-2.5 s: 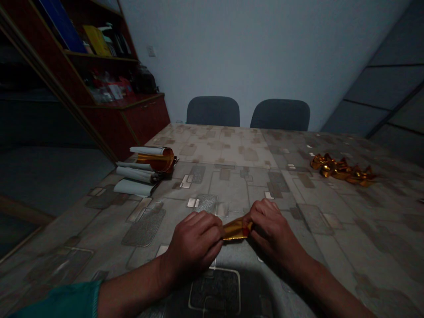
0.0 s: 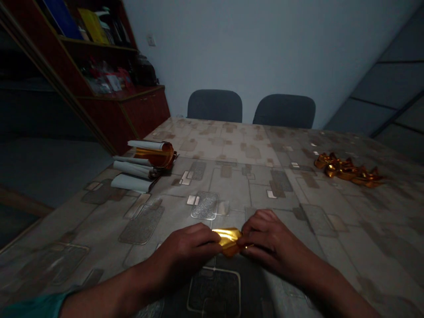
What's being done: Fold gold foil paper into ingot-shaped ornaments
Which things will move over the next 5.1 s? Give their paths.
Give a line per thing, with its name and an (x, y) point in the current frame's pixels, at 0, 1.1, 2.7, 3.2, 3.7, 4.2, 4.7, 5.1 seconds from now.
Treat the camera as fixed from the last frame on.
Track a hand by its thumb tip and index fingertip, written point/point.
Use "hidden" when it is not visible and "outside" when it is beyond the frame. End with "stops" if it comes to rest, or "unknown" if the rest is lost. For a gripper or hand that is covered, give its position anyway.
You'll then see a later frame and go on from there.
folded gold foil paper: (229, 240) (234, 231) (232, 242) (232, 242) (230, 240) (234, 241) stops
left hand: (217, 249)/(224, 252) (211, 268)/(236, 238) (223, 242)/(223, 248) (223, 239)/(223, 245) (226, 252)/(234, 252) (224, 255)/(237, 254) (219, 261)/(243, 253) (210, 254)/(238, 250)
right hand: (241, 250)/(236, 250) (239, 232)/(239, 229) (242, 234)/(243, 245) (242, 236)/(243, 244) (242, 236)/(243, 244) (245, 238)/(243, 247) (248, 243)/(248, 254) (248, 240)/(250, 256)

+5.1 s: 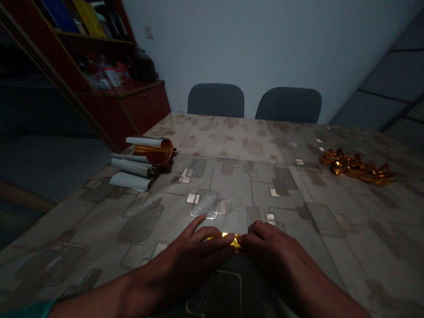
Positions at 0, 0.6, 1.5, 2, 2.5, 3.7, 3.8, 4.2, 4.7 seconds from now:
folded gold foil paper: (235, 242) (226, 240) (234, 243) (228, 242) (228, 242) (233, 240) (234, 240) (235, 236) (236, 220)
left hand: (210, 253)/(239, 251) (210, 297)/(239, 248) (210, 309)/(239, 251) (195, 288)/(223, 249) (221, 241)/(221, 230) (228, 231)/(227, 236) (225, 228)/(227, 233) (223, 224)/(230, 227) (212, 206)/(228, 206)
right hand: (249, 240)/(251, 256) (240, 240)/(238, 247) (238, 291)/(230, 255) (253, 283)/(235, 254) (248, 277)/(233, 260) (238, 231)/(237, 246) (241, 229)/(240, 245) (245, 227)/(244, 244) (250, 214)/(247, 228)

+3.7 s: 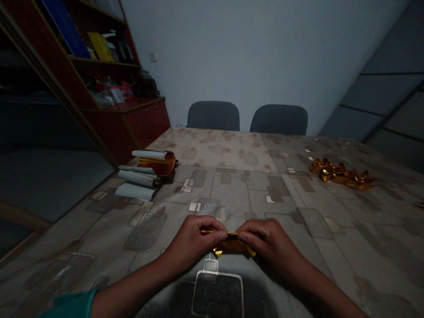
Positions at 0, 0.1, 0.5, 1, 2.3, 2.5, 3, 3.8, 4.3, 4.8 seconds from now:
folded gold foil paper: (233, 244) (234, 243) (235, 239) (235, 224) (233, 232) (230, 232) (230, 236) (230, 239) (231, 237) (234, 236)
left hand: (228, 235)/(228, 240) (226, 232)/(228, 238) (224, 228)/(230, 232) (214, 211)/(228, 212) (231, 237)/(227, 231) (229, 230)/(224, 234) (228, 227)/(222, 235) (231, 230)/(224, 239) (230, 229)/(228, 234) (232, 231)/(231, 229)
right hand: (238, 235)/(237, 250) (240, 233)/(239, 249) (243, 231)/(244, 247) (248, 219)/(245, 232) (235, 247)/(229, 232) (233, 250)/(226, 238) (235, 232)/(236, 251) (234, 235)/(234, 245) (235, 232)/(236, 236) (236, 231)/(237, 233)

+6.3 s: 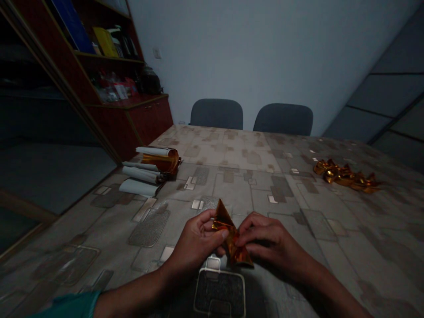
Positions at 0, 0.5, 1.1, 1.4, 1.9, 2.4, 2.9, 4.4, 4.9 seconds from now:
left hand: (235, 231)/(227, 221) (238, 235)/(225, 227) (233, 229)/(229, 227) (233, 228)/(226, 222) (232, 227)/(225, 220) (230, 226)/(223, 220) (231, 225)/(223, 220) (228, 236)/(231, 236) (228, 243)/(229, 245)
right hand: (240, 251)/(234, 250) (241, 250)/(236, 249) (243, 247)/(242, 247) (246, 248)/(244, 243) (247, 252)/(245, 244) (247, 255)/(243, 244) (244, 247)/(242, 244) (251, 225)/(243, 226) (245, 224)/(250, 199)

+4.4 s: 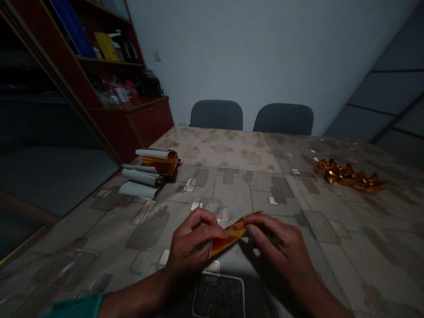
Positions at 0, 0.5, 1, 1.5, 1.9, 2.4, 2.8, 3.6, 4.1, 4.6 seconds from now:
folded gold foil paper: (233, 233) (238, 237) (241, 242) (241, 230) (237, 234) (232, 234) (230, 238) (228, 229) (231, 237) (227, 232)
left hand: (227, 239)/(229, 239) (226, 246)/(227, 247) (229, 248)/(234, 246) (221, 222)/(230, 224) (229, 231)/(223, 206) (222, 230)/(220, 199) (221, 233)/(222, 200) (225, 222)/(215, 198) stops
right hand: (250, 227)/(242, 229) (244, 226)/(249, 201) (241, 229)/(251, 220) (247, 222)/(256, 216) (242, 235)/(242, 214) (247, 245)/(236, 245) (243, 243)/(239, 254) (236, 246)/(232, 252) (242, 252)/(235, 255) (238, 239)/(237, 250)

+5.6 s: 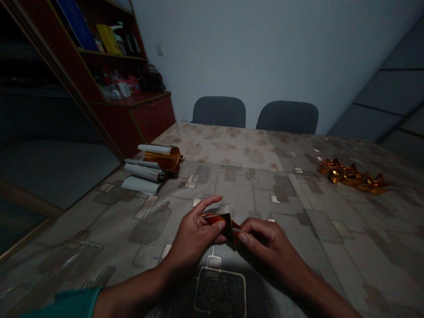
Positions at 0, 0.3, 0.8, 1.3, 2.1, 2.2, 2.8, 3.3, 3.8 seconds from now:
folded gold foil paper: (229, 228) (235, 232) (235, 234) (233, 231) (235, 234) stops
left hand: (229, 220)/(221, 200) (235, 228)/(228, 210) (239, 237)/(235, 217) (234, 227)/(227, 209) (234, 235)/(232, 216) (233, 233)/(230, 215) (234, 234)/(231, 217) (233, 231)/(228, 214) (232, 232)/(230, 214)
right hand: (239, 235)/(242, 249) (248, 235)/(251, 248) (239, 240)/(243, 251) (244, 239)/(245, 236) (243, 240)/(248, 248) (243, 241)/(247, 247) (238, 246)/(243, 251) (245, 242)/(248, 248) (244, 242)/(248, 249)

